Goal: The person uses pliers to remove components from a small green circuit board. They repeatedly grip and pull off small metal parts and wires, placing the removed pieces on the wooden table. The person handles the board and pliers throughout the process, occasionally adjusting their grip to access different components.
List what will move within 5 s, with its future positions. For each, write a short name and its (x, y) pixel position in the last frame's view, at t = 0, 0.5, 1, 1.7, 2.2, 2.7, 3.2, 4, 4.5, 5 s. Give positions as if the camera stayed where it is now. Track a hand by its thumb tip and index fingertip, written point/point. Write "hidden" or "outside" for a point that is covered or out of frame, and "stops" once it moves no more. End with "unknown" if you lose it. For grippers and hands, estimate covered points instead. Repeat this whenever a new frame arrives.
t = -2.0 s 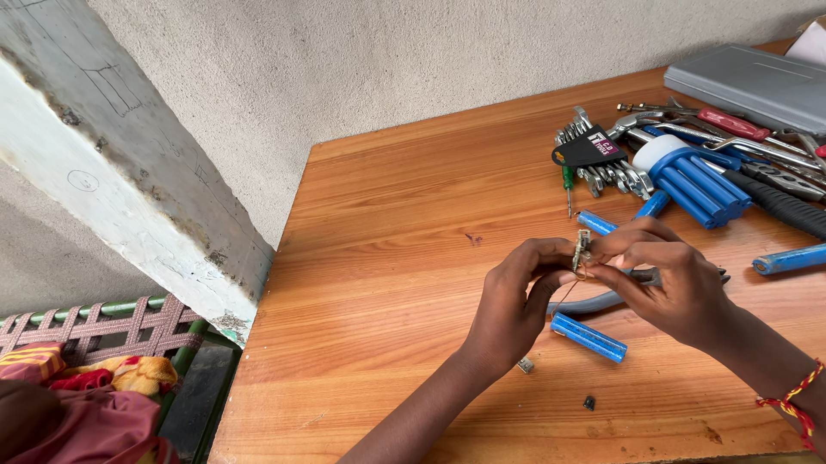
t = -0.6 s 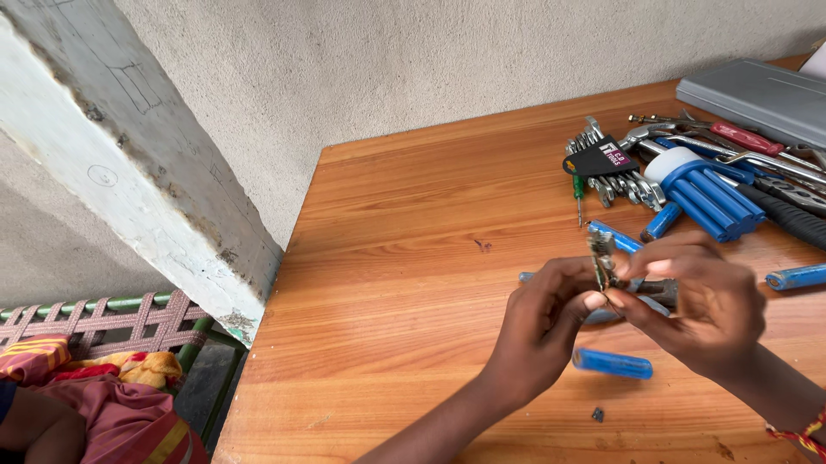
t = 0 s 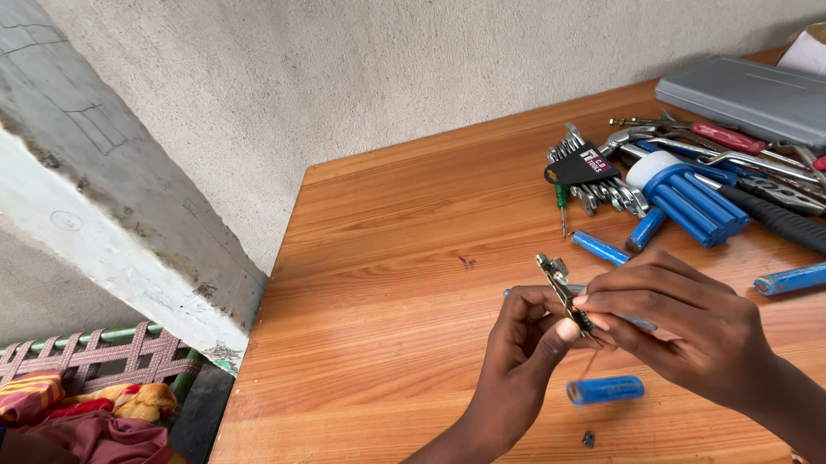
small green circuit board: (564, 295) (572, 320) (573, 335) (579, 362) (579, 360) (567, 339) (565, 333) (562, 330) (557, 288) (574, 277)
blue cylindrical battery with wire: (605, 389) (613, 400) (611, 403) (613, 416) (615, 413) (614, 410) (610, 407) (601, 407) (592, 382) (601, 368)
left hand: (568, 324)/(570, 306) (592, 352)/(580, 312) (598, 367)/(580, 315) (608, 384)/(584, 343) (605, 380)/(583, 344) (592, 367)/(578, 330) (587, 361)/(573, 327) (583, 358)/(566, 320) (553, 317)/(565, 287) (574, 302)/(575, 281)
right hand: (599, 320)/(593, 298) (612, 343)/(608, 331) (612, 355)/(610, 340) (609, 376)/(618, 355) (612, 378)/(620, 354) (604, 361)/(615, 349) (601, 358)/(603, 336) (595, 350)/(602, 334) (584, 312)/(575, 276) (584, 275)/(588, 249)

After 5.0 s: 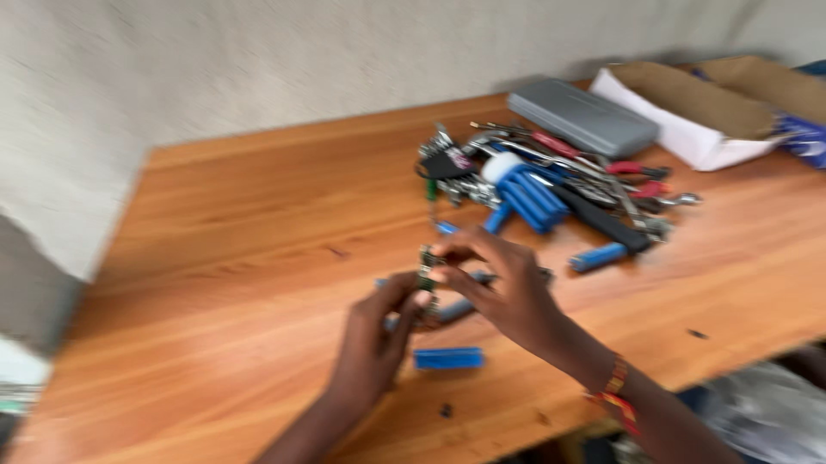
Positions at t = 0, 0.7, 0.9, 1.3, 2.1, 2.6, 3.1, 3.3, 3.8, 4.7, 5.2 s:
small green circuit board: (427, 275) (463, 241) (460, 245) (445, 259) (443, 260) (448, 267) (457, 265) (457, 265) (458, 263) (418, 248) (355, 252)
grey-handled pliers: (457, 302) (457, 302) (457, 302) (457, 302) (457, 302) (457, 302) (457, 302) (457, 302) (457, 302) (457, 302) (412, 310)
left hand: (426, 298)/(429, 279) (466, 268)/(457, 256) (462, 266)/(453, 251) (442, 282)/(437, 270) (440, 282)/(433, 274) (452, 286)/(443, 281) (452, 281)/(453, 280) (452, 276)/(450, 287) (450, 275)/(450, 285) (412, 247)/(416, 262) (351, 256)/(357, 264)
right hand: (435, 272)/(439, 247) (470, 250)/(471, 217) (480, 246)/(473, 222) (456, 268)/(454, 239) (458, 264)/(456, 254) (461, 261)/(462, 254) (476, 255)/(473, 252) (475, 255)/(480, 220) (478, 249)/(468, 223) (462, 366)/(463, 298) (419, 336)/(406, 278)

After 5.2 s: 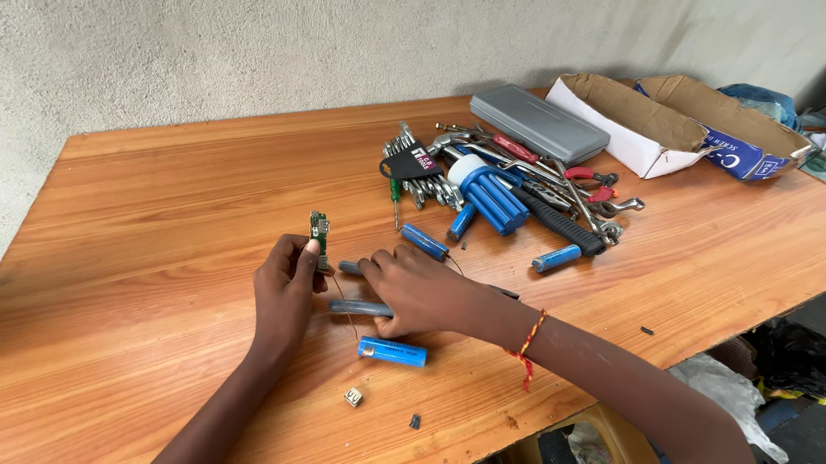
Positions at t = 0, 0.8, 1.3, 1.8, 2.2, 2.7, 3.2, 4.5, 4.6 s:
small green circuit board: (319, 240) (354, 254) (359, 257) (374, 273) (377, 284) (384, 287) (387, 289) (387, 286) (382, 296)
grey-handled pliers: (381, 299) (481, 259) (449, 218) (409, 219) (421, 224) (399, 225) (392, 231) stops
left hand: (314, 243)/(320, 253) (348, 259)/(350, 273) (356, 265)/(356, 277) (367, 275)/(366, 287) (370, 282)/(353, 283) (377, 290)/(359, 291) (380, 289)/(360, 291) (379, 252)/(361, 261) (397, 254)/(373, 213)
right hand: (387, 325)/(372, 266) (499, 193)/(490, 176) (495, 198)/(509, 190) (448, 187)/(459, 190) (455, 184)/(468, 188) (422, 179)/(430, 193) (415, 185)/(418, 194) (400, 183)/(402, 177) (400, 184)/(402, 177)

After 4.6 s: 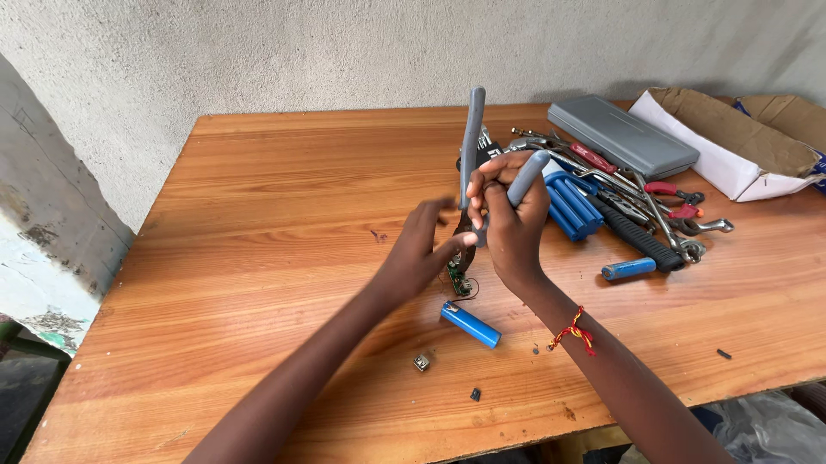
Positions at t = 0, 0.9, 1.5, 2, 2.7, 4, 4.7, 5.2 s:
small green circuit board: (458, 276) (455, 275) (452, 278) (458, 290) (464, 254) (469, 261) (460, 258) (458, 257)
grey-handled pliers: (472, 213) (474, 206) (470, 205) (476, 208) (518, 203) (530, 208) stops
left hand: (473, 241)/(452, 202) (488, 239)/(467, 188) (484, 234)/(463, 195) (490, 259)/(465, 209) (470, 278)/(438, 233) (495, 288)/(485, 255) (480, 286)/(481, 254) (474, 283)/(478, 254)
right hand: (486, 176)/(489, 168) (483, 176)/(489, 159) (479, 176)/(466, 119) (497, 184)/(477, 122) (565, 181)/(563, 98) (578, 179)/(575, 101) (574, 183)/(570, 107) (578, 184)/(579, 108)

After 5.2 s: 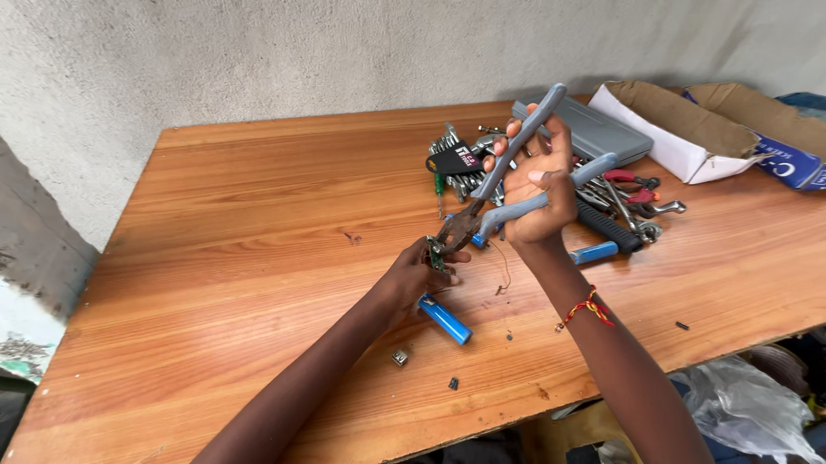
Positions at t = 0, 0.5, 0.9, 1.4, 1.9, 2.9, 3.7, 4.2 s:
small green circuit board: (435, 255) (435, 257) (437, 262) (427, 256) (414, 244) (433, 254) (432, 247) (422, 240)
grey-handled pliers: (492, 202) (490, 205) (493, 205) (481, 201) (460, 204) (487, 204) (512, 199) (493, 202)
left hand: (451, 280)/(454, 251) (443, 285)/(453, 256) (449, 290)/(455, 263) (451, 268)/(442, 254) (434, 252)/(429, 233) (449, 269)/(445, 256) (442, 262)/(442, 244) (430, 242)/(425, 225)
right hand: (539, 177)/(535, 106) (539, 174)/(531, 108) (542, 166)/(531, 114) (537, 173)/(528, 97) (501, 200)/(518, 93) (530, 179)/(529, 93) (548, 149)/(546, 112) (517, 154)/(525, 95)

